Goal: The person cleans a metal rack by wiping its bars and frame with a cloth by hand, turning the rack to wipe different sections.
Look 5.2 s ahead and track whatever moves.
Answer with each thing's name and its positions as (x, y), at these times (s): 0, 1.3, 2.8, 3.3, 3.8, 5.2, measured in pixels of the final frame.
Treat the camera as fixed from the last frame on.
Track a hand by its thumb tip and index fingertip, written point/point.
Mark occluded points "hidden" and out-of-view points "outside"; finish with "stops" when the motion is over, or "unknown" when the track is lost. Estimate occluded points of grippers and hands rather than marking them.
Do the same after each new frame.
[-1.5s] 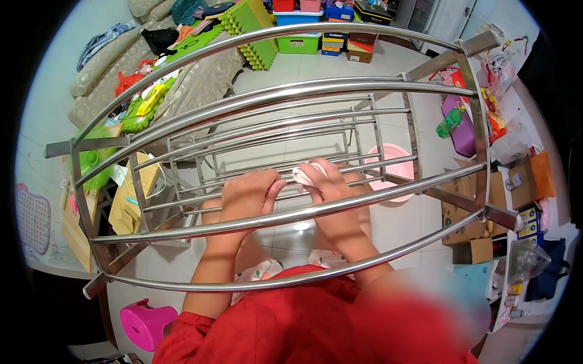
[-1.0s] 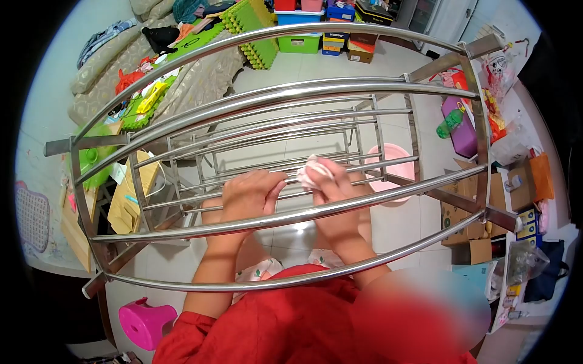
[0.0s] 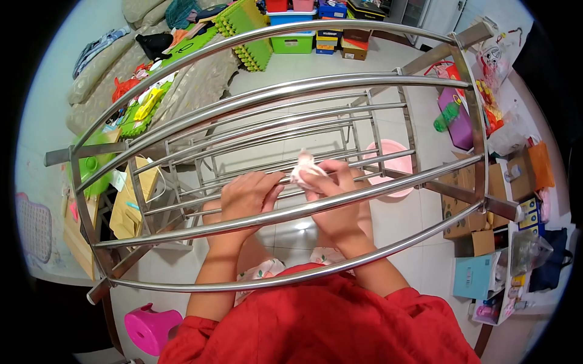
stainless steel rack: (275, 148) (280, 147) (291, 143) (295, 142) (293, 143) (284, 146)
small pale pink cloth: (307, 169) (297, 172) (348, 162) (366, 156) (315, 167) (366, 168)
right hand: (309, 187)/(304, 173) (303, 187)/(299, 170) (358, 180)/(351, 165) (370, 173)/(367, 158) (330, 182)/(319, 167) (376, 178)/(370, 171)

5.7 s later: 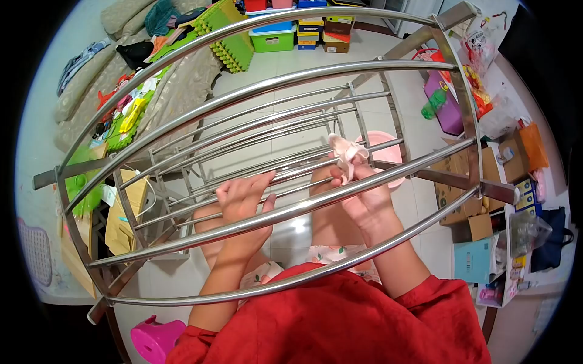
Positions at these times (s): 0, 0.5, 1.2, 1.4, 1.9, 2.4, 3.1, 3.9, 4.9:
stainless steel rack: (267, 148) (263, 148) (267, 146) (267, 145) (266, 146) (269, 144) (273, 143) (290, 142) (312, 140)
small pale pink cloth: (347, 154) (346, 153) (309, 163) (279, 174) (313, 161) (293, 168) (306, 163) (371, 153) (390, 142)
left hand: (265, 197)/(273, 175) (268, 203)/(271, 176) (269, 206)/(271, 172) (271, 204)/(249, 161) (251, 213)/(239, 160) (257, 211)/(248, 159) (257, 211)/(255, 164) (282, 192)/(290, 171) (321, 171)/(323, 161)
right hand: (356, 155)/(348, 152) (362, 149)/(340, 145) (314, 161)/(312, 156) (283, 173)/(282, 165) (318, 165)/(308, 149) (290, 168)/(289, 159) (303, 168)/(303, 154) (378, 161)/(377, 155) (386, 156)/(390, 134)

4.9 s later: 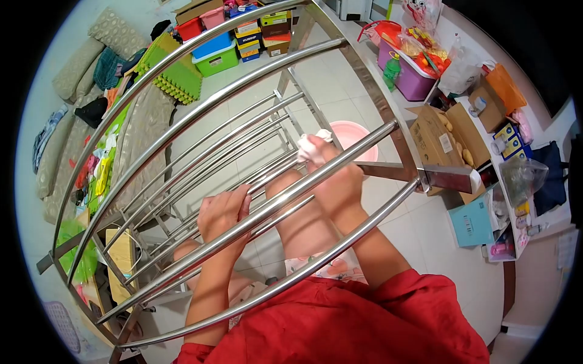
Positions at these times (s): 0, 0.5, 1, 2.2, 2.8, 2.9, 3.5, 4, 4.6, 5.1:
stainless steel rack: (230, 171) (225, 171) (218, 176) (205, 180) (205, 183) (207, 182) (207, 181) (207, 182) (209, 181) (214, 173)
small pale pink cloth: (312, 146) (323, 186) (325, 162) (301, 160) (292, 158) (288, 167) (318, 159) (322, 145) (280, 177) (302, 161)
right hand: (313, 162)/(310, 137) (322, 175)/(317, 162) (324, 156)/(316, 151) (299, 173)/(297, 152) (292, 161)/(296, 157) (288, 166)/(286, 165) (315, 164)/(324, 161) (323, 151)/(324, 134) (288, 178)/(281, 164) (314, 168)/(306, 156)

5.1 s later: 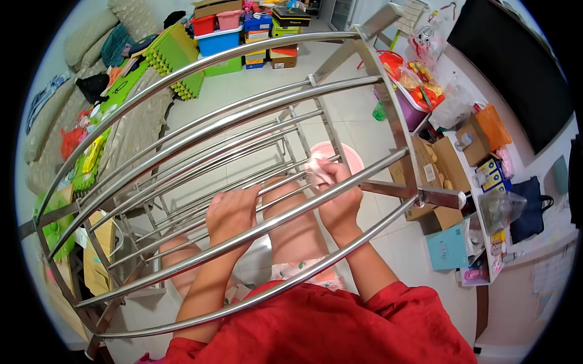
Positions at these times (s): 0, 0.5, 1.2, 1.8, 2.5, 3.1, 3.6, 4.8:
stainless steel rack: (230, 167) (258, 172) (245, 175) (233, 173) (261, 160) (286, 168) (259, 88) (154, 45)
small pale pink cloth: (316, 169) (330, 200) (358, 180) (380, 163) (377, 111) (386, 120) (375, 84) (130, 79)
left hand: (252, 202)/(258, 189) (316, 210)/(318, 176) (305, 219)/(305, 214) (302, 255)/(303, 240) (346, 183)/(364, 182) (361, 173)/(366, 173) (345, 145)/(355, 150) (157, 135)/(151, 137)
right hand: (326, 177)/(320, 165) (328, 201)/(334, 190) (376, 187)/(376, 183) (396, 151)/(385, 131) (380, 111)/(365, 106) (389, 123)/(376, 106) (375, 80)/(369, 59) (143, 9)/(164, 2)

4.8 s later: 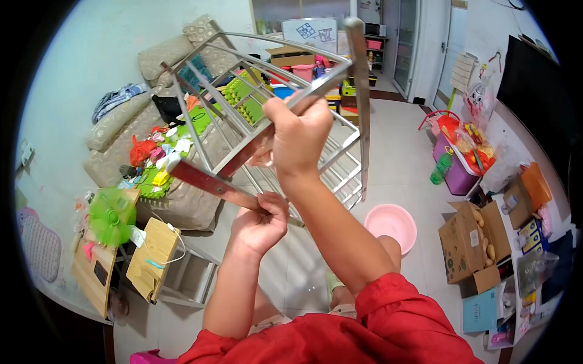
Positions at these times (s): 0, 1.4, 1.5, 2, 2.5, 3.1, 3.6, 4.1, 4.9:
stainless steel rack: (273, 127) (263, 147) (262, 147) (247, 152) (245, 164) (242, 180) (256, 189) (252, 200) (261, 207)
small pale pink cloth: (262, 157) (246, 156) (241, 165) (269, 202) (291, 180) (281, 192) (293, 218) (291, 246) (296, 266)
left hand: (263, 191)/(259, 192) (304, 215)/(304, 209) (328, 222)/(319, 209) (294, 198)/(295, 202) (247, 221)/(253, 227) (217, 227)/(225, 239) (212, 242)/(221, 248) (214, 264)/(215, 255) (220, 277)/(222, 270)
right hand: (270, 101)/(287, 100) (251, 102)/(253, 116) (245, 107)/(248, 121) (241, 185)/(242, 172) (288, 149)/(283, 154) (269, 160)/(266, 167) (281, 188)/(278, 192) (281, 212)/(280, 218) (287, 238)/(286, 238)

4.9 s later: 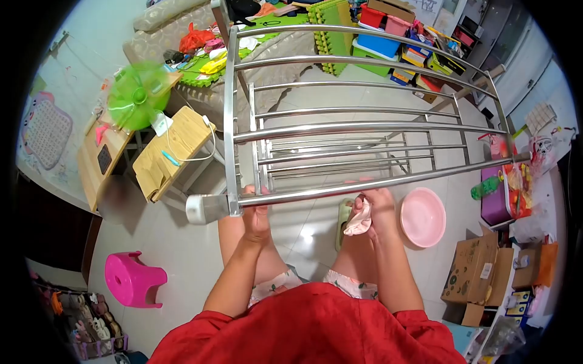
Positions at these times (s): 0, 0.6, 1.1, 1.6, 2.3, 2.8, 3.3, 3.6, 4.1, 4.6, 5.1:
stainless steel rack: (351, 132) (356, 161) (346, 166) (345, 163) (344, 164) (347, 165) stops
small pale pink cloth: (359, 218) (355, 232) (332, 235) (293, 220) (275, 219) (302, 211) (292, 219) (285, 220) (303, 219) (294, 221) (288, 222)
left hand: (260, 200)/(263, 191) (270, 211)/(273, 201) (264, 228)/(261, 221) (285, 225)/(287, 224) (256, 225)/(273, 212) (256, 226)/(273, 212) (258, 225)/(269, 218) (261, 223)/(273, 216) (259, 227)/(272, 217) (264, 226)/(274, 216) (272, 223)/(285, 213)
right hand: (363, 182)/(361, 180) (354, 205)/(352, 206) (326, 209)/(328, 205) (287, 215)/(292, 209) (282, 218)/(278, 204) (307, 217)/(305, 202) (294, 222)/(296, 210) (291, 218)/(291, 205) (301, 218)/(305, 204) (297, 219)/(300, 204) (288, 219)/(290, 209)

